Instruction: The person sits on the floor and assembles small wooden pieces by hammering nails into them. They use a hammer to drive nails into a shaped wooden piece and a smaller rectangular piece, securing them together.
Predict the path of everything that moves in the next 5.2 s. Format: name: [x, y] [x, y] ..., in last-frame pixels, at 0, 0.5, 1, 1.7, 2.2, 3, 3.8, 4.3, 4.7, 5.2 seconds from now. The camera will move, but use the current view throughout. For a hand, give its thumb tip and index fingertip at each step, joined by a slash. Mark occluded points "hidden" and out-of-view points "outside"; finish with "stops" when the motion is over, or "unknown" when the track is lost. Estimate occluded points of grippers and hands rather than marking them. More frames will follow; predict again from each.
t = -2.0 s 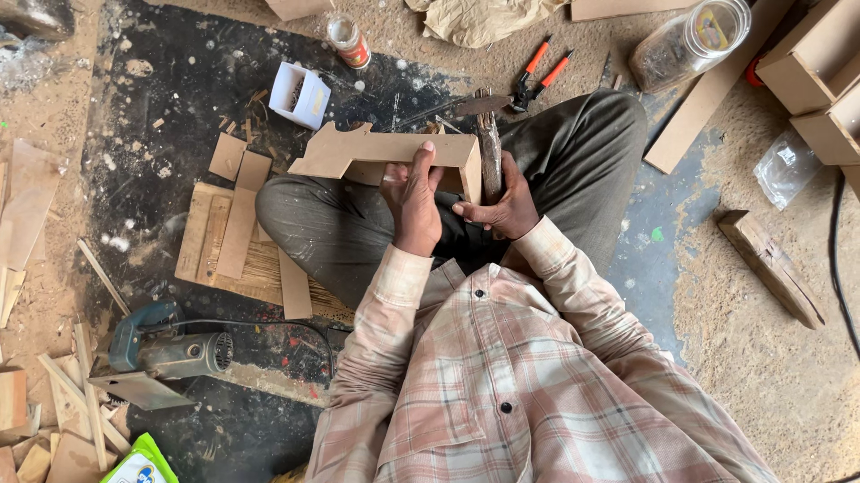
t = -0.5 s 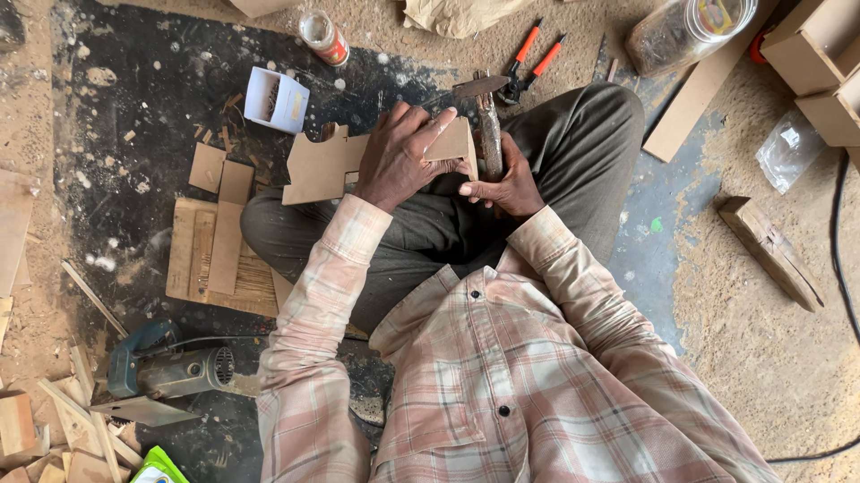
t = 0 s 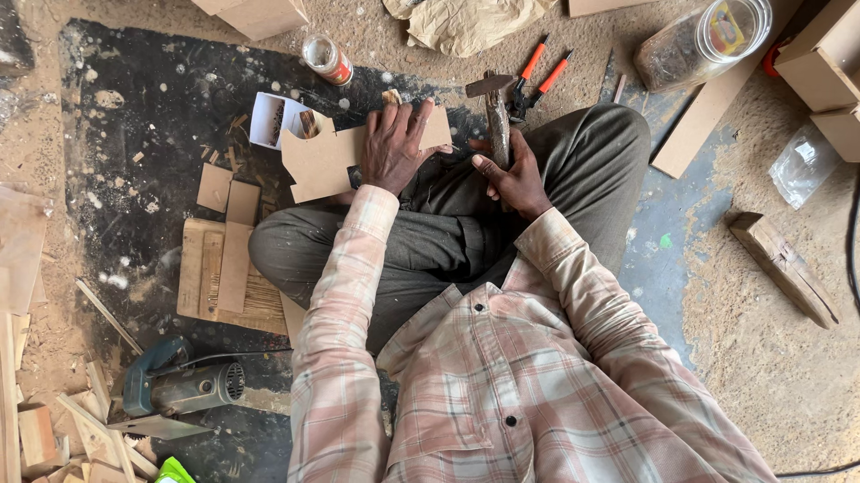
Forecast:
shaped wooden box assembly: [363, 150] [363, 145] [360, 137] [342, 131] [342, 131] [342, 131] [358, 138] [365, 142] stops
wooden-handled hammer: [497, 117] [501, 87] [510, 69] [528, 20] outside [521, 4] [481, 33] [459, 59] [452, 76] [447, 87]
small metal nail: hidden hidden hidden hidden hidden hidden [407, 59] [408, 81] [406, 94] [403, 97]
left hand: [445, 151]/[427, 96] [440, 124]/[415, 68] [437, 104]/[408, 40] outside outside outside [407, 60]/[405, 53] [404, 78]/[402, 76] [402, 94]/[401, 89] [400, 97]/[399, 93]
right hand: [475, 158]/[489, 133] [480, 122]/[490, 102] [488, 103]/[497, 86] [509, 45]/[514, 36] [511, 12]/[512, 7] [504, 27]/[507, 23] [458, 75]/[475, 66] [435, 100]/[459, 90] [437, 114]/[455, 103] [433, 122]/[449, 110]

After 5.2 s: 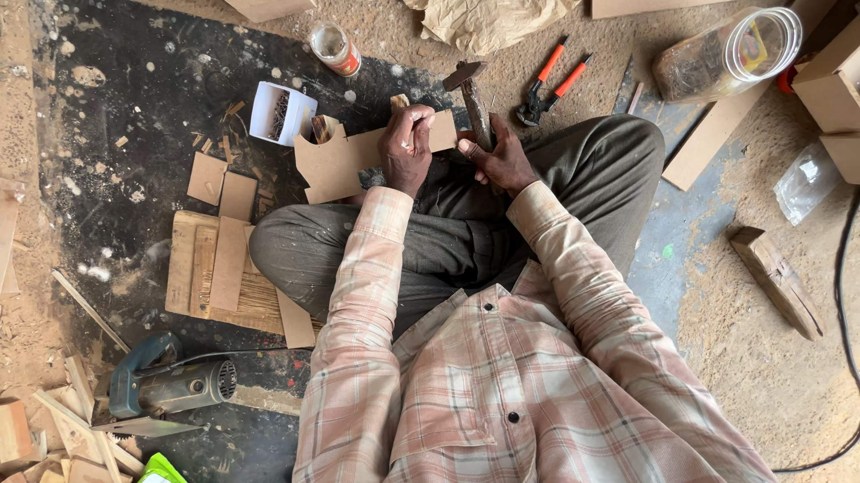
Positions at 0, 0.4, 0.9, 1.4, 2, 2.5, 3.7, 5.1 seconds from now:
wooden-handled hammer: [474, 106] [516, 118] [525, 137] [522, 139] [507, 143] [467, 150] [468, 144] [521, 139]
small metal nail: [430, 118] [449, 132] [451, 135] [452, 136] [457, 138] [445, 133] [444, 131] hidden
left hand: [427, 117]/[426, 113] [439, 131]/[435, 120] [439, 134]/[434, 122] [441, 134]/[436, 123] [449, 137]/[443, 129] [444, 140]/[436, 128] [442, 138]/[433, 126] [454, 158]/[442, 101]
right hand: [458, 144]/[473, 129] [498, 157]/[506, 136] [507, 174]/[514, 154] [505, 175]/[512, 153] [506, 176]/[536, 129] [485, 191]/[482, 146] [485, 184]/[483, 141] [520, 174]/[538, 130]

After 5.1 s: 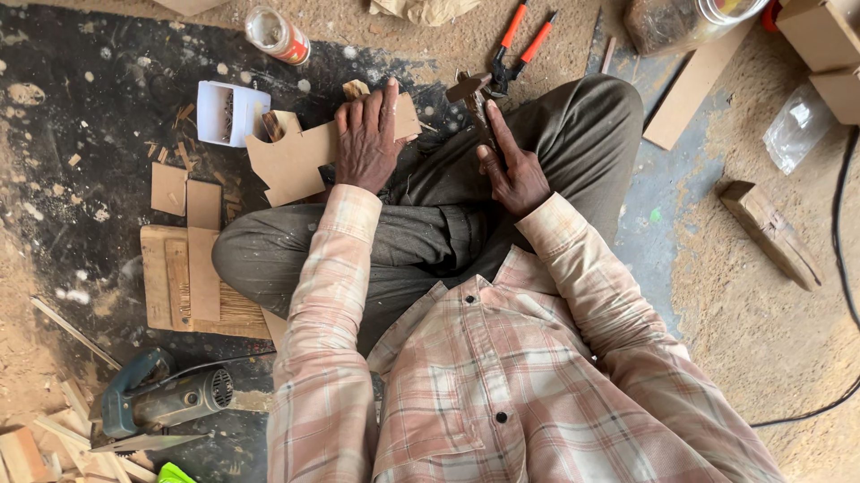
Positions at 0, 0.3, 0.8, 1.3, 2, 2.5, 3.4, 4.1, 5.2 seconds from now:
shaped wooden box assembly: [331, 144] [327, 145] [327, 146] [332, 142] [338, 136] [337, 135] [340, 136] [341, 135] [327, 111]
wooden-handled hammer: [478, 111] [487, 105] [481, 89] [436, 87] [432, 117] [416, 118] [430, 121] [416, 127] [515, 13]
left hand: [414, 139]/[389, 78] [421, 138]/[398, 84] [423, 132]/[402, 83] [387, 112]/[393, 83] [379, 115]/[379, 83] [377, 123]/[375, 85] [377, 118]/[377, 86] [381, 121]/[380, 87] outside
right hand: [482, 151]/[496, 100] [489, 143]/[504, 93] [465, 137]/[501, 77] [426, 141]/[448, 80] [444, 162]/[445, 108] [434, 167]/[422, 120] [439, 164]/[433, 117] [447, 170]/[430, 130] [505, 49]/[533, 0]

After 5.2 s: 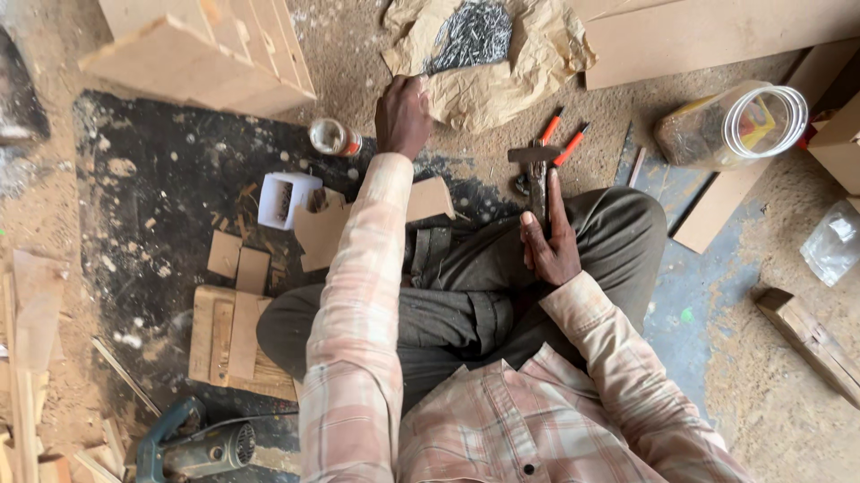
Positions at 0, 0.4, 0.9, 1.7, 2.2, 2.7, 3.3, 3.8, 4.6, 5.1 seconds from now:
shaped wooden box assembly: [352, 221] [352, 221] [352, 221] [352, 221] [375, 241] stops
wooden-handled hammer: [536, 184] [541, 145] [543, 149] [543, 169] [527, 222] [525, 226] [525, 225] [525, 226] [476, 262] [449, 266]
small metal nail: hidden hidden hidden [433, 108] [436, 235] [440, 240] [441, 240] [442, 239] [437, 242] [432, 242]
left hand: [423, 90]/[421, 75] [449, 29]/[447, 18] [440, 35]/[439, 20] [426, 111]/[432, 102] [428, 235]/[432, 232] [431, 240]/[428, 234] [434, 239]/[429, 231] [433, 238]/[430, 232] [433, 242]/[424, 235] [427, 243]/[417, 234]
right hand: [525, 217]/[554, 171] [533, 176]/[558, 136] [535, 179]/[558, 140] [527, 204]/[560, 157] [506, 264]/[547, 209] [503, 266]/[543, 214] [503, 266]/[542, 214] [503, 267]/[543, 214] [484, 296]/[493, 269] [466, 301]/[460, 267]

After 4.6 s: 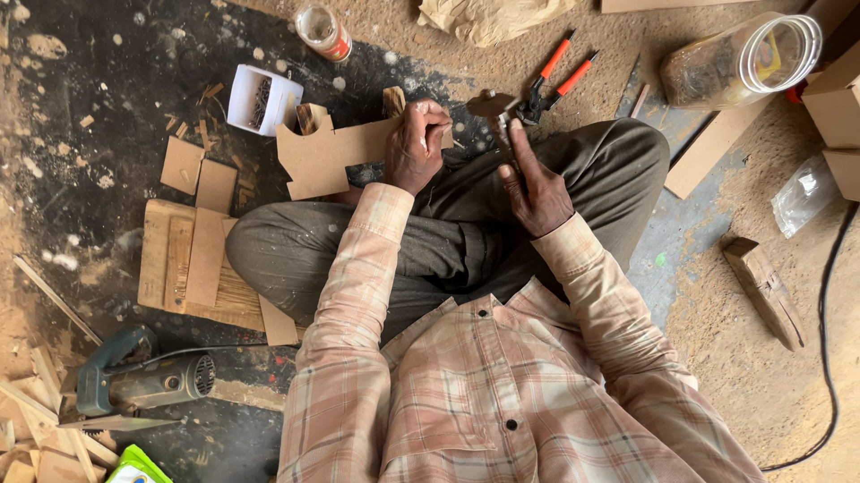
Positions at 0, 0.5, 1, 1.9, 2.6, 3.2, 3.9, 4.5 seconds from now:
wooden-handled hammer: [501, 126] [472, 132] [469, 132] [464, 131] [462, 134] [480, 134] [480, 134] [465, 135]
left hand: [441, 124]/[433, 112] [434, 126]/[425, 111] [434, 124]/[425, 111] [445, 150]/[420, 110] [443, 151]/[421, 116] [439, 157]/[402, 145] [426, 127]/[424, 121] [422, 137]/[421, 129]
right hand: [503, 171]/[522, 130] [480, 179]/[482, 131] [480, 178]/[481, 129] [476, 181]/[475, 134] [478, 184]/[477, 136] [488, 185]/[494, 136] [484, 185]/[487, 138] [471, 187]/[470, 142]

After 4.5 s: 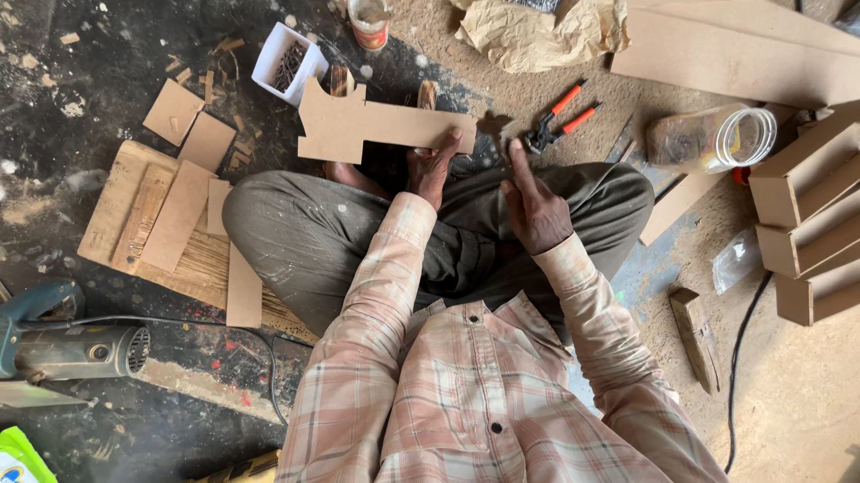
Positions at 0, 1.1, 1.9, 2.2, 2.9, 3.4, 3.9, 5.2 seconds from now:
shaped wooden box assembly: [384, 123] [392, 127] [399, 126] [420, 135] [436, 151] [433, 136] [436, 147] [458, 182]
wooden-handled hammer: [503, 141] [518, 144] [536, 151] [538, 223] [538, 223] [538, 223] [538, 223] hidden
small glue jar with orange label: [370, 23] [370, 23] [370, 23] [370, 23] [370, 23] [370, 23] [370, 23] [408, 137]
left hand: [457, 136]/[453, 130] [461, 137]/[460, 136] [464, 125]/[464, 124] [486, 129]/[484, 134] [410, 177]/[412, 148] [403, 146]/[410, 131] [404, 174]/[404, 137] [419, 186]/[407, 148]
right hand: [505, 188]/[519, 144] [510, 185]/[527, 145] [516, 172]/[554, 128] [493, 225]/[533, 136] [515, 136]/[503, 133] [527, 178]/[543, 148] [530, 178]/[543, 149] [451, 252]/[473, 197]

